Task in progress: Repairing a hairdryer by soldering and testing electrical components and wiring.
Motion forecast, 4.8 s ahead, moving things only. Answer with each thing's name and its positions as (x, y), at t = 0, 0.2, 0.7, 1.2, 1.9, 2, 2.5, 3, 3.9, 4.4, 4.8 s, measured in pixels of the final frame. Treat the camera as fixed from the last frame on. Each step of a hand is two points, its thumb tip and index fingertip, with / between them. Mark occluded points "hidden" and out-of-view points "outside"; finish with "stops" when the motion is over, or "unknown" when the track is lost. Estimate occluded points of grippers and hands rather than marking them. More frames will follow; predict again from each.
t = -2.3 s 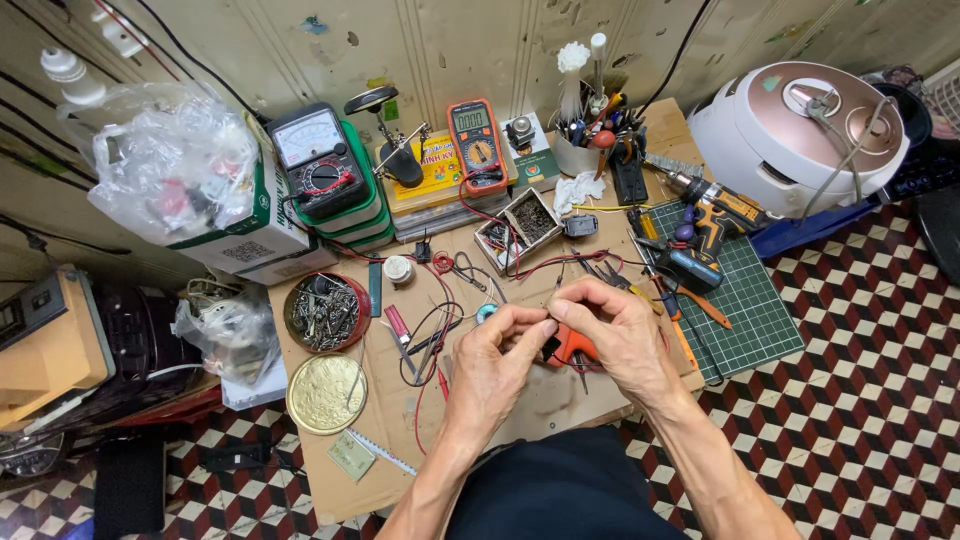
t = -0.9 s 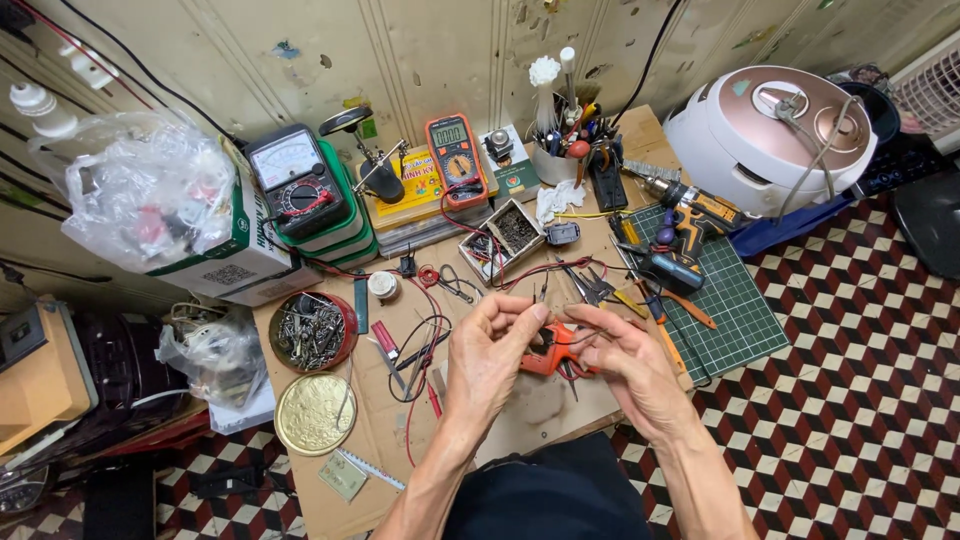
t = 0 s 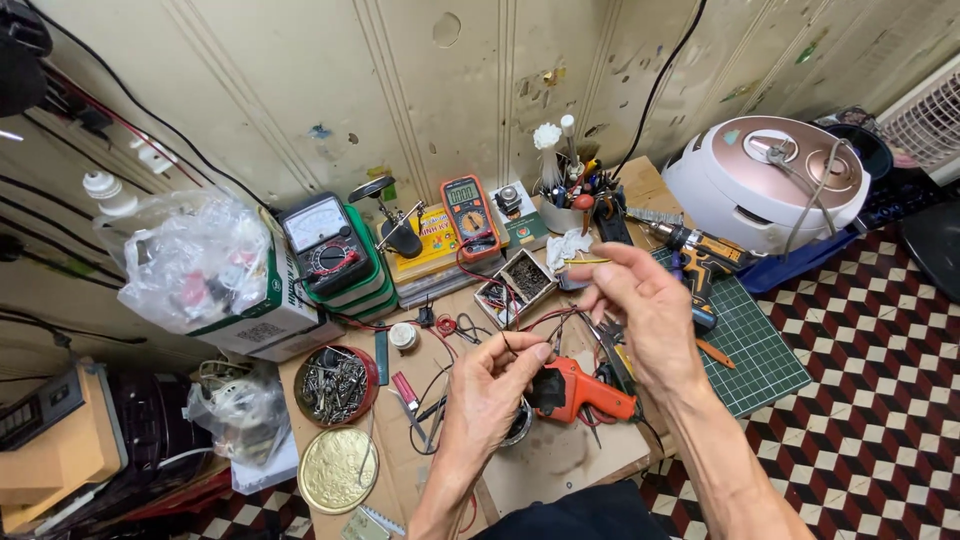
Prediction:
small black capacitor with wire leads: (547, 388) (518, 408) (538, 397) (527, 418) (514, 442) (529, 462) stops
red multimeter probe: hidden hidden hidden hidden hidden hidden hidden hidden (681, 263) (750, 328) (714, 456)
left hand: (543, 350)/(546, 347) (532, 350)/(527, 336) (543, 380)/(538, 369) (584, 442)/(577, 436) (540, 457)/(532, 449) (536, 458)/(529, 454) (549, 447)/(527, 440) (551, 425)/(565, 436) (564, 258)/(592, 237) (619, 445)/(668, 457) (538, 466)/(519, 456)
right hand: (603, 271)/(592, 249) (605, 307)/(580, 297) (571, 348)/(559, 343) (592, 401)/(597, 409) (696, 291)/(690, 293) (672, 329)/(667, 326) (633, 323)/(629, 313) (615, 298)/(613, 300) (690, 235)/(627, 286) (721, 252)/(716, 276) (677, 412)/(668, 443)

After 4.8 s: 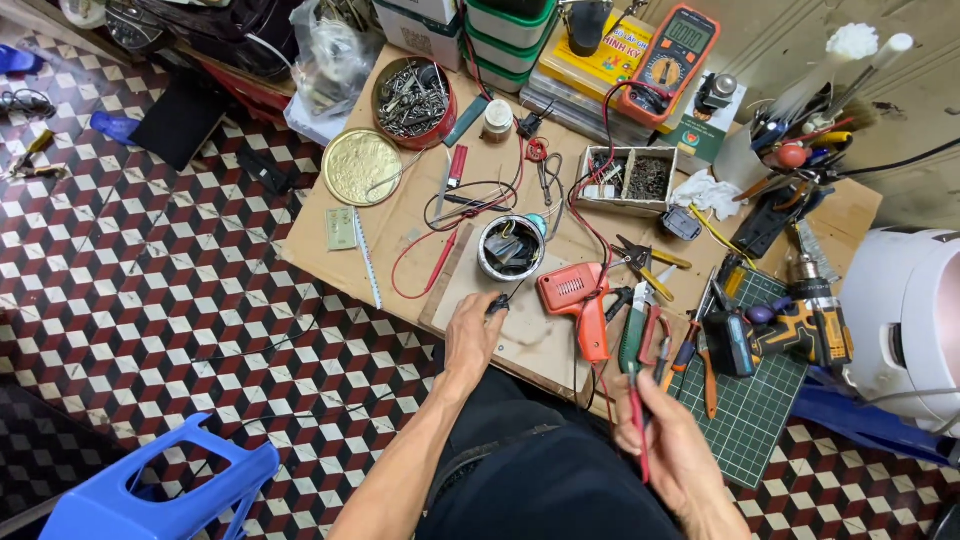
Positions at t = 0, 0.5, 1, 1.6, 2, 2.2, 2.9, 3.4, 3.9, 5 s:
small black capacitor with wire leads: (498, 305) (538, 286) (525, 255) (507, 212) (504, 208) (506, 206) (500, 214) (517, 223) (519, 225) (516, 231)
red multimeter probe: (639, 428) (620, 318) (577, 209) (552, 175) (547, 178) (547, 180) (527, 209) (537, 219) (536, 222) (536, 229)
black multimeter probe: hidden (657, 313) (618, 219) (582, 194) (644, 220) (614, 215) (585, 205) (593, 208) (594, 214) (582, 235)
left hand: (502, 313)/(494, 295) (534, 269)/(535, 251) (540, 164)/(554, 155) (531, 149)/(546, 149) (534, 128)/(542, 137) (533, 123)/(542, 135) (536, 146)/(548, 155) (558, 165)/(562, 177) (554, 168)/(558, 181) (554, 176)/(557, 187)
right hand: (647, 375)/(613, 387) (632, 332)/(619, 321) (590, 220)/(578, 223) (557, 193)/(551, 198) (611, 215)/(625, 194) (627, 221)/(610, 208) (593, 174)/(577, 163) (604, 171)/(590, 157) (605, 180)/(591, 164) (596, 200)/(589, 186)

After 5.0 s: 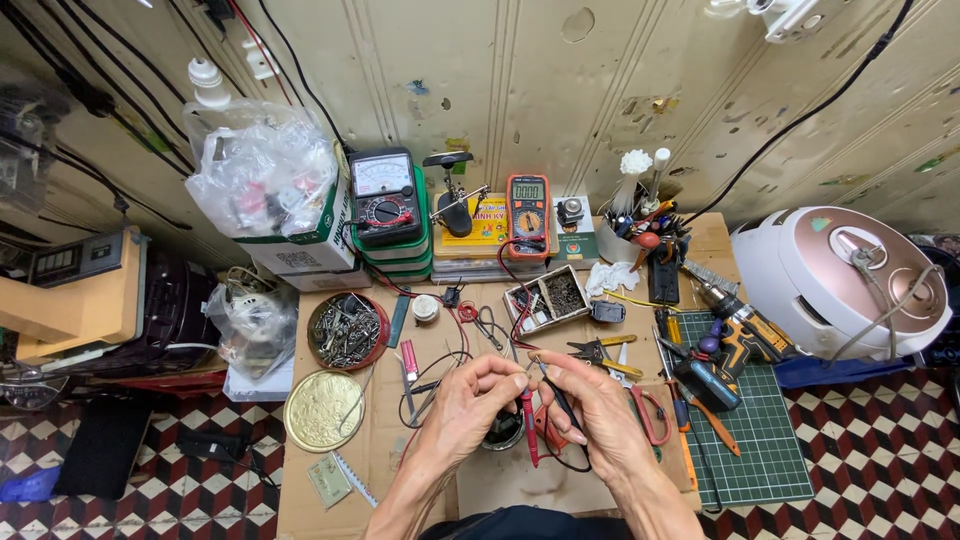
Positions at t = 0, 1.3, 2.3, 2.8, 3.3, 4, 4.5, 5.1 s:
small black capacitor with wire leads: (504, 422) (505, 425) (503, 427) (504, 427) (505, 423) (559, 424) (596, 426) (624, 428)
red multimeter probe: (530, 428) (528, 434) (527, 439) (527, 439) (529, 433) (697, 408) stops
black multimeter probe: (561, 402) (562, 410) (561, 411) (561, 412) (566, 418) (721, 417) stops
orange soldering gun: (554, 429) (554, 429) (554, 429) (554, 429) (554, 429) (579, 408) (598, 411) (598, 411)
left hand: (521, 380)/(524, 381) (521, 384)/(523, 386) (521, 387)/(525, 390) (521, 387)/(525, 390) (518, 383)/(523, 385) (538, 382)/(542, 380) (579, 366)/(579, 350) (615, 393)/(616, 385)
right hand: (557, 373)/(541, 356) (556, 377)/(539, 361) (556, 381)/(539, 366) (557, 380)/(539, 365) (567, 380)/(546, 398) (573, 433)/(597, 361) (586, 451)/(597, 407) (617, 443)/(620, 407)

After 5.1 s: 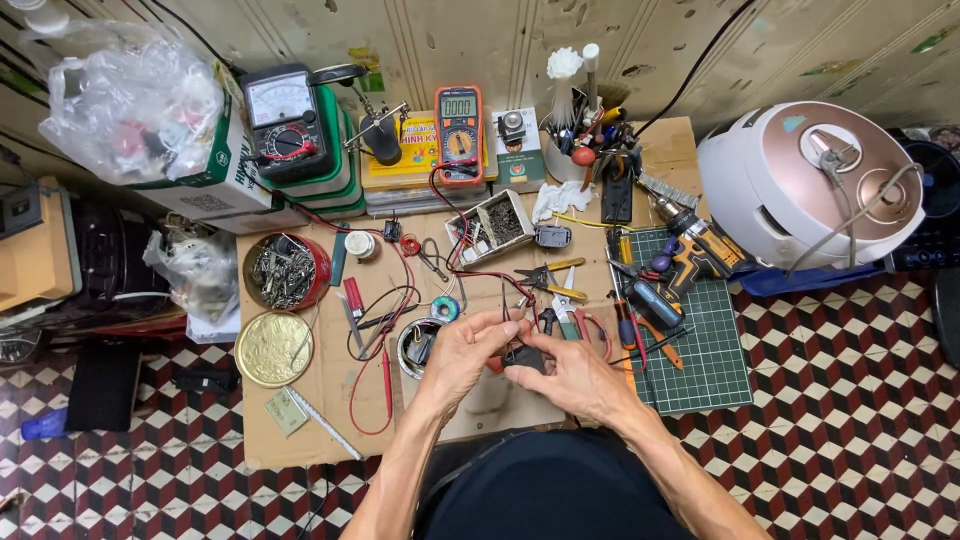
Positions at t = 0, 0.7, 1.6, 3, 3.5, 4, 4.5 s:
small black capacitor with wire leads: (525, 360) (480, 368) hidden hidden hidden hidden hidden
red-handled scissors: (585, 326) (585, 326) (660, 227) hidden hidden hidden hidden
left hand: (512, 327)/(521, 317) (477, 369)/(475, 360) (562, 263)/(540, 221) unknown
right hand: (513, 376)/(529, 337) (600, 334)/(600, 331) (657, 258)/(674, 237) unknown

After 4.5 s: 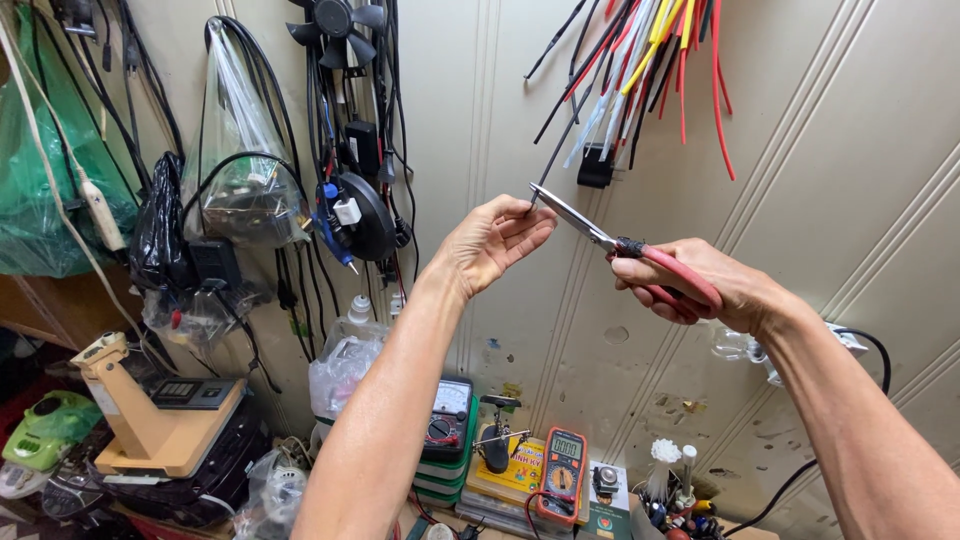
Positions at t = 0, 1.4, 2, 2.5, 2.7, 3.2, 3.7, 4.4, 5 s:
red-handled scissors: (634, 249) (650, 316) outside outside outside outside outside outside outside
short piece of black heat-shrink tubing: (534, 199) (543, 249) outside outside outside outside outside outside hidden
left hand: (524, 201)/(529, 209) (530, 260)/(537, 267) outside outside outside outside outside outside outside
right hand: (615, 266)/(625, 292) (624, 336)/(659, 363) outside outside outside outside outside outside outside

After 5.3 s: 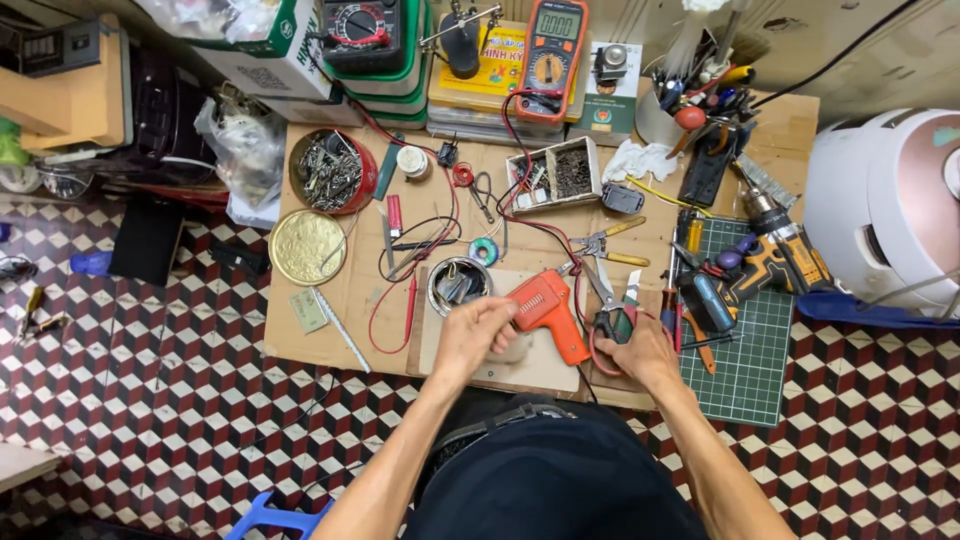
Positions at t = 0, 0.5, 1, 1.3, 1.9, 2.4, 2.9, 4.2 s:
small black capacitor with wire leads: (498, 329) (498, 329) (498, 329) (498, 329) (498, 329) (480, 341) (412, 447) outside
orange soldering gun: (545, 306) (545, 306) (545, 306) (545, 306) (545, 306) (545, 306) (536, 299) (438, 511)
left hand: (507, 309)/(516, 308) (536, 342)/(536, 332) (517, 357)/(523, 359) (456, 368)/(464, 368) (438, 397)/(434, 384) (467, 359)/(459, 351) (370, 464)/(376, 448) outside
right hand: (596, 339)/(635, 318) (545, 332)/(534, 329) (545, 348)/(543, 350) (557, 342)/(552, 342) (555, 362)/(556, 365) (557, 376)/(553, 372) (552, 349)/(543, 324) outside

